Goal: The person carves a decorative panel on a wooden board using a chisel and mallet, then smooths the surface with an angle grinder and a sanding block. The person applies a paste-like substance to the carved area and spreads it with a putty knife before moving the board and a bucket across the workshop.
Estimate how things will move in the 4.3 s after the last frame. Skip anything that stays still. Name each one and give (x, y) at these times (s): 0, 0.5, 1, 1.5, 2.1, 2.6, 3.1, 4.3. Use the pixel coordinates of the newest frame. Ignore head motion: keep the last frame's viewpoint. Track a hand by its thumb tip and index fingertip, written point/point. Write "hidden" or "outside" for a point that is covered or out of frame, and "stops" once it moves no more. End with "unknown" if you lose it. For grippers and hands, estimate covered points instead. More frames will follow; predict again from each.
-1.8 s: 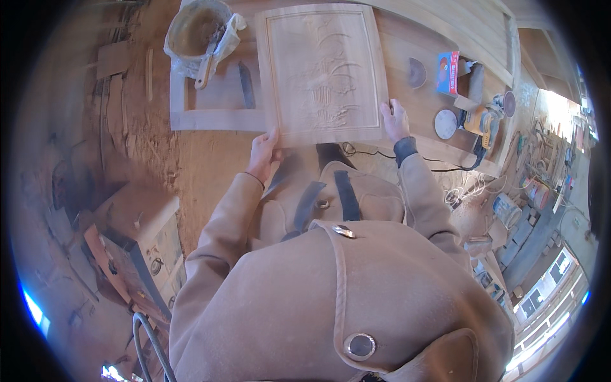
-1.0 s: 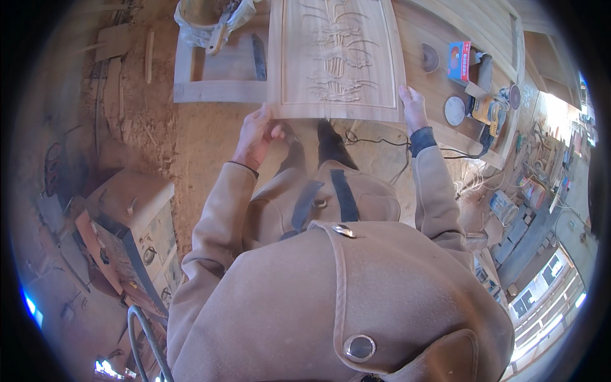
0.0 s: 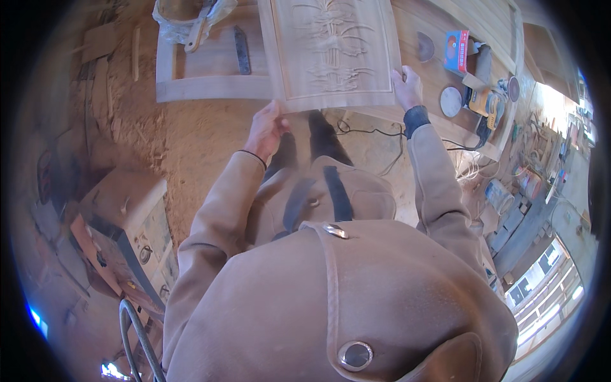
carved wooden panel: (329, 36) (328, 38) (324, 38) (324, 36) (324, 37) (324, 42) (324, 39) (320, 27)
left hand: (273, 100)/(281, 107) (272, 100)/(280, 105) (264, 102)/(271, 106) (264, 105)/(268, 107) (273, 108)/(265, 98) (321, 115)/(320, 92) (318, 116)/(317, 93) (209, 32)/(200, 33)
right hand: (392, 72)/(397, 72) (390, 75)/(396, 68) (381, 88)/(390, 76) (379, 92)/(392, 77) (380, 92)/(393, 77) (380, 93)/(394, 77) (379, 93)/(392, 78) (315, 41)/(311, 29)

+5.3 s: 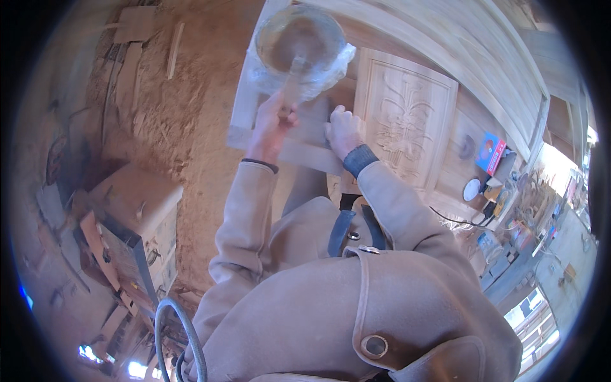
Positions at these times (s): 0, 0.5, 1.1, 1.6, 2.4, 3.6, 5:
putty knife with wooden handle: (293, 84) (308, 77) (297, 81) (328, 77) (338, 84) (392, 119) (268, 253)
left hand: (279, 90)/(289, 93) (304, 86)/(317, 90) (300, 94)/(297, 78) (330, 106)/(327, 97) (305, 71)/(312, 87) (330, 129)/(338, 130) (277, 245)/(280, 240)
right hand: (329, 124)/(340, 119) (337, 120)/(347, 111) (333, 111)/(342, 105) (329, 78)/(334, 58) (342, 99)/(341, 91) (408, 111)/(381, 114) (308, 232)/(312, 231)

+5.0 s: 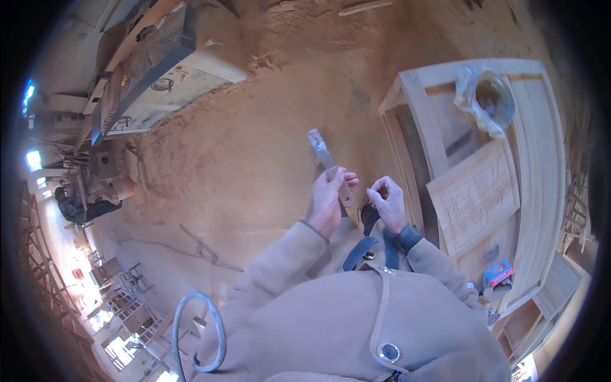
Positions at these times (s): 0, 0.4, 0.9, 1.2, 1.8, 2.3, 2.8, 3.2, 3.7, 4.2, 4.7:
putty knife with wooden handle: (329, 165) (249, 133) (249, 82) (257, 58) (281, 64) (266, 55) (271, 59) outside outside (333, 130) (398, 188)
thin wooden strip: hidden hidden hidden (285, 32) (285, 32) (285, 32) (313, 36) outside (276, 13) (286, 212) (365, 274)
left hand: (342, 169)/(344, 170) (258, 130)/(260, 134) (266, 79)/(263, 84) (269, 55)/(265, 61) (291, 62)/(287, 64) (277, 51)/(275, 53) (282, 58)/(278, 60) outside (293, 2)/(298, 8) (319, 159)/(322, 163) (394, 201)/(382, 203)
right hand: (369, 191)/(372, 194) (324, 151)/(329, 155) (338, 107)/(342, 122) (337, 78)/(344, 85) (313, 57)/(315, 55) (286, 43)/(283, 40) (308, 35)/(308, 37) outside/(299, 3) (290, 8)/(283, 18) (310, 168)/(310, 164) (392, 234)/(406, 233)

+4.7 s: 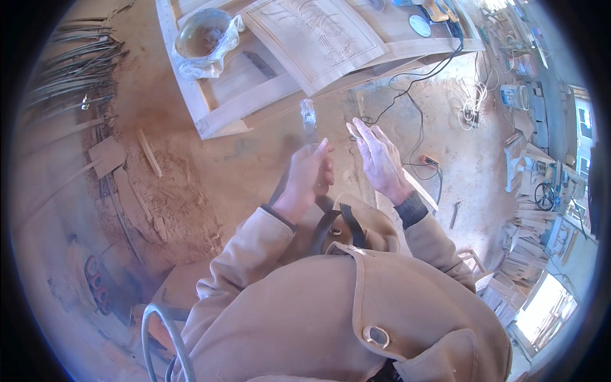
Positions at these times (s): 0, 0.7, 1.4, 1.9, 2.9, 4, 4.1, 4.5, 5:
putty knife with wooden handle: (311, 138) (340, 84) (354, 82) (374, 85) (374, 88) (374, 102) stops
thin wooden strip: (401, 172) (406, 56) (381, 16) (371, 14) (370, 16) (364, 27) (363, 27) (365, 25) (365, 21)
left hand: (325, 142)/(329, 152) (344, 85)/(352, 91) (370, 75)/(370, 85) (387, 75)/(390, 85) (387, 84)/(388, 92) (380, 88)/(384, 97) (380, 88)/(384, 98) unknown
right hand: (360, 141)/(358, 123) (374, 68)/(359, 58) (363, 45)/(348, 48) (365, 50)/(354, 54) (369, 52)/(357, 60) (342, 54)/(333, 59) (342, 54)/(333, 59) (345, 57)/(334, 61) (347, 55)/(335, 61)

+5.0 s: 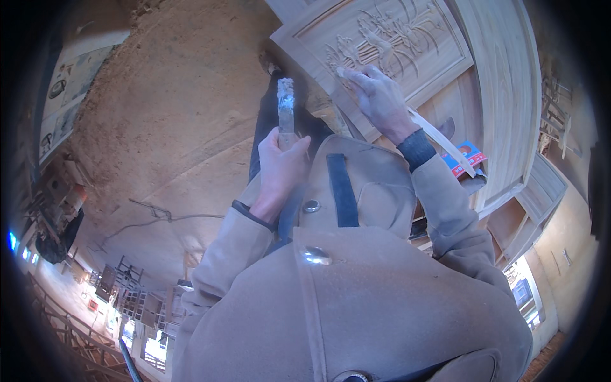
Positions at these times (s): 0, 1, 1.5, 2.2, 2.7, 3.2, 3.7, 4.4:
thin wooden strip: (412, 115) (415, 116) (414, 111) (418, 95) (416, 90) (418, 106) (417, 102) (416, 109)

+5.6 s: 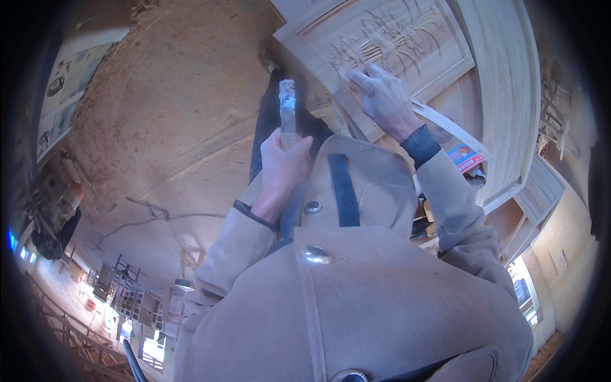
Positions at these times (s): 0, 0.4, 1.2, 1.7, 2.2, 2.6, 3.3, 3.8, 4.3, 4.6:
putty knife with wooden handle: hidden (288, 128) (282, 118) (291, 126) (283, 133) (287, 130) (294, 126) (285, 99) (291, 113) (288, 115)
thin wooden strip: (420, 110) (421, 108) (418, 159) (411, 155) (392, 120) (392, 128) (356, 138) (341, 113) (404, 124) (394, 125)
right hand: (360, 86)/(346, 71) (358, 86)/(347, 72) (402, 127)/(395, 113) (371, 120)/(366, 104) (340, 95)/(330, 81) (344, 97)/(328, 80) (330, 120)/(330, 120) (311, 68)/(298, 82) (351, 91)/(344, 75) (339, 99)/(333, 83)

